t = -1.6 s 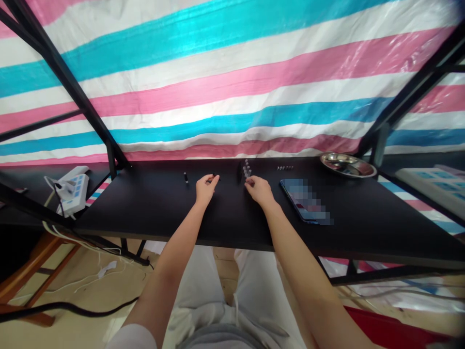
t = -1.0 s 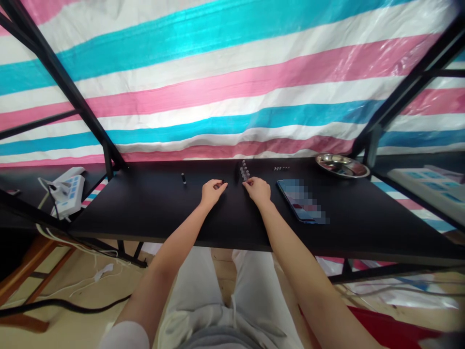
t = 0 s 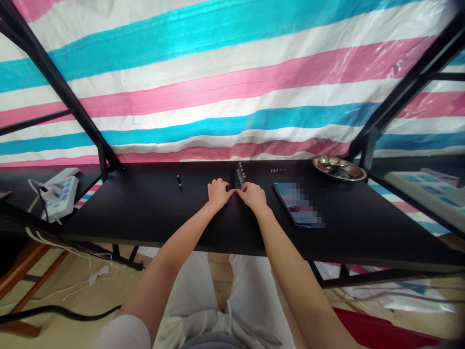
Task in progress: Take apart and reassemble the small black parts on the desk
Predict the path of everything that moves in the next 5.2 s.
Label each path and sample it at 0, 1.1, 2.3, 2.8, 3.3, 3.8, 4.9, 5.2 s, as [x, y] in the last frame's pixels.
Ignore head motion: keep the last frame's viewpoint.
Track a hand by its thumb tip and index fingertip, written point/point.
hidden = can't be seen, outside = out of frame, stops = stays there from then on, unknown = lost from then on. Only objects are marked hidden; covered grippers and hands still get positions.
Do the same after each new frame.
small black and silver tube base: [179, 183] hidden [218, 188] [240, 189] [244, 189] [244, 189] [242, 188] [236, 185]
small black cap: [178, 177] [183, 179] [212, 188] [216, 187] [232, 188] [227, 190] [224, 184] [225, 182]
left hand: [234, 189]/[230, 187] [193, 182]/[180, 177] [216, 190]/[217, 186] [222, 190]/[220, 189] [238, 190]/[234, 192] [233, 195]/[230, 185] [227, 185]/[226, 184] [226, 183]/[225, 183]
right hand: [238, 190]/[242, 194] [226, 193]/[231, 199] [218, 193]/[217, 190] [239, 192]/[238, 191] [240, 191]/[244, 191] [241, 193]/[244, 191] [241, 192]/[241, 193] [234, 194]/[234, 195]

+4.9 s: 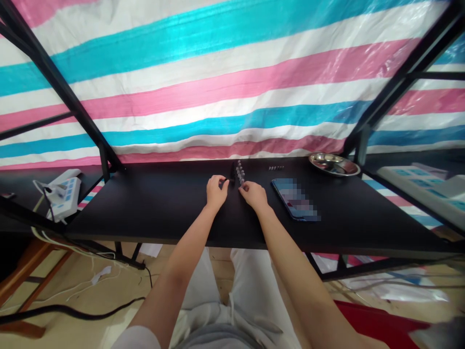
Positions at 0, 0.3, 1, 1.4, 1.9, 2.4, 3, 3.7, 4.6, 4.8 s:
small black and silver tube base: [242, 185] [236, 182] [235, 184] [233, 183] [224, 190] [198, 185] [173, 181] stops
small black cap: [225, 181] [225, 179] [226, 180] [228, 182] [224, 185] [178, 177] [172, 177] stops
left hand: [227, 182]/[226, 181] [226, 180]/[225, 180] [229, 181]/[232, 177] [233, 185]/[232, 183] [229, 191]/[225, 194] [182, 182]/[180, 185] [176, 184]/[173, 184] [208, 192]/[212, 180] [218, 183]/[217, 181] [210, 184]/[209, 182]
right hand: [241, 189]/[241, 190] [234, 190]/[234, 191] [232, 191]/[235, 193] [233, 189]/[235, 192] [228, 193]/[230, 197] [218, 198]/[218, 198] [222, 194]/[221, 196] [243, 188]/[244, 186] [241, 184]/[242, 183] [240, 184]/[240, 185]

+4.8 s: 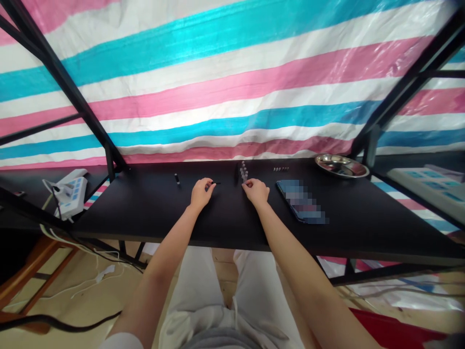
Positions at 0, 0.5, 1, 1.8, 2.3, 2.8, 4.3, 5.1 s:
small black and silver tube base: [245, 181] [220, 181] [223, 183] [220, 187] [210, 185] hidden [183, 182] [183, 182]
small black cap: [214, 183] [208, 181] [209, 181] [212, 186] [208, 180] [182, 177] stops
left hand: [214, 184]/[213, 183] [209, 182]/[207, 181] [211, 182]/[211, 180] [217, 188]/[218, 183] [211, 185]/[209, 188] [185, 181]/[184, 182] [235, 194]/[237, 180] [232, 182]/[232, 181]
right hand: [244, 185]/[244, 186] [224, 186]/[224, 187] [225, 189]/[225, 190] [221, 192]/[222, 192] [217, 196]/[214, 188] [216, 195]/[214, 192] [243, 182]/[246, 180] [243, 182]/[244, 182]

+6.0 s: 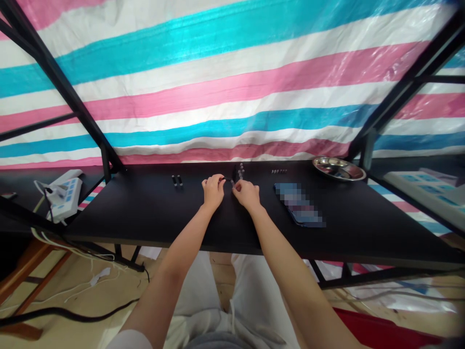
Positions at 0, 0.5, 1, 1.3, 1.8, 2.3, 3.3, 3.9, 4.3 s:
small black and silver tube base: [233, 182] [235, 183] [231, 183] [225, 184] hidden hidden [185, 183] stops
small black cap: [223, 179] [224, 180] [225, 183] [222, 179] [191, 177] [185, 179] stops
left hand: [222, 180]/[223, 179] [226, 181]/[229, 178] [229, 184]/[228, 183] [229, 185]/[227, 188] [196, 179]/[195, 179] [188, 183]/[187, 184] [195, 185]/[193, 188] [230, 188]/[231, 176] [233, 184]/[236, 171]
right hand: [235, 189]/[235, 190] [235, 189]/[236, 190] [230, 186]/[233, 190] [229, 187]/[231, 189] [223, 193]/[222, 190] [223, 193]/[221, 194] [241, 185]/[240, 188] [240, 182]/[243, 181] [239, 180]/[242, 179]

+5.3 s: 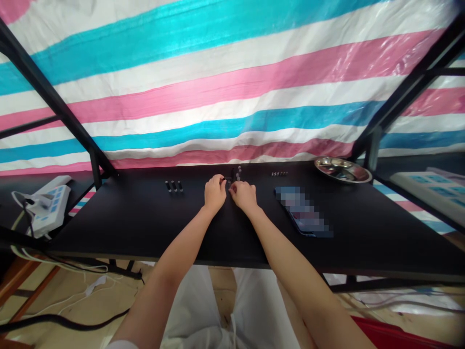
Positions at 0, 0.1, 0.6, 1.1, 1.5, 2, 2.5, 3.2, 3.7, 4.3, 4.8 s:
small black and silver tube base: [231, 181] [231, 182] [234, 184] [234, 184] [234, 184] [231, 185] [231, 186] [223, 192] [205, 190] [186, 189] [187, 190]
small black cap: [224, 180] [224, 180] [224, 178] [227, 182] [226, 182] [225, 183] [225, 186] [219, 187] [197, 186] [185, 185] [186, 184]
left hand: [223, 181]/[224, 180] [223, 181]/[224, 179] [225, 181]/[226, 176] [228, 184]/[232, 175] [230, 187]/[235, 179] [228, 186]/[229, 182] [232, 188]/[230, 185] [225, 192]/[221, 196] [200, 188]/[198, 192] [188, 191]/[187, 193] [190, 192]/[187, 193]
right hand: [232, 189]/[232, 190] [232, 189]/[232, 189] [233, 189]/[233, 190] [233, 190]/[234, 191] [233, 190]/[234, 193] [229, 188]/[233, 192] [229, 189]/[232, 194] [225, 195]/[226, 197] [220, 197]/[219, 194] [222, 197]/[219, 198] [239, 189]/[238, 192]

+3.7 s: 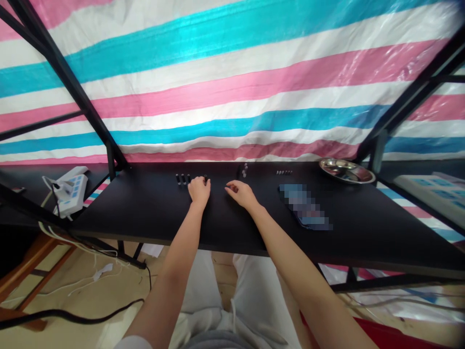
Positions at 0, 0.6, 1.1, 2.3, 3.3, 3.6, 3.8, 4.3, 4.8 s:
small black and silver tube base: [213, 183] [196, 182] stops
small black cap: [206, 178] [195, 178] stops
small black and silver tube base: [244, 172] [244, 172] [244, 172] [244, 172] [242, 171] [244, 171] [243, 171] [243, 173] [238, 180]
left hand: [209, 180]/[207, 184] [197, 183]/[196, 185] [199, 184]/[196, 185] [236, 178]/[240, 168] [233, 176]/[233, 176] [229, 175]/[230, 174] [229, 175]/[230, 174] [230, 173]/[232, 170] [232, 181]/[231, 180]
right hand: [227, 189]/[226, 186] [229, 189]/[227, 190] [245, 183]/[244, 186] [238, 180]/[242, 174] [245, 180]/[242, 178] [250, 173]/[245, 172] [249, 173]/[245, 172] [248, 171]/[247, 172] [239, 176]/[239, 179]

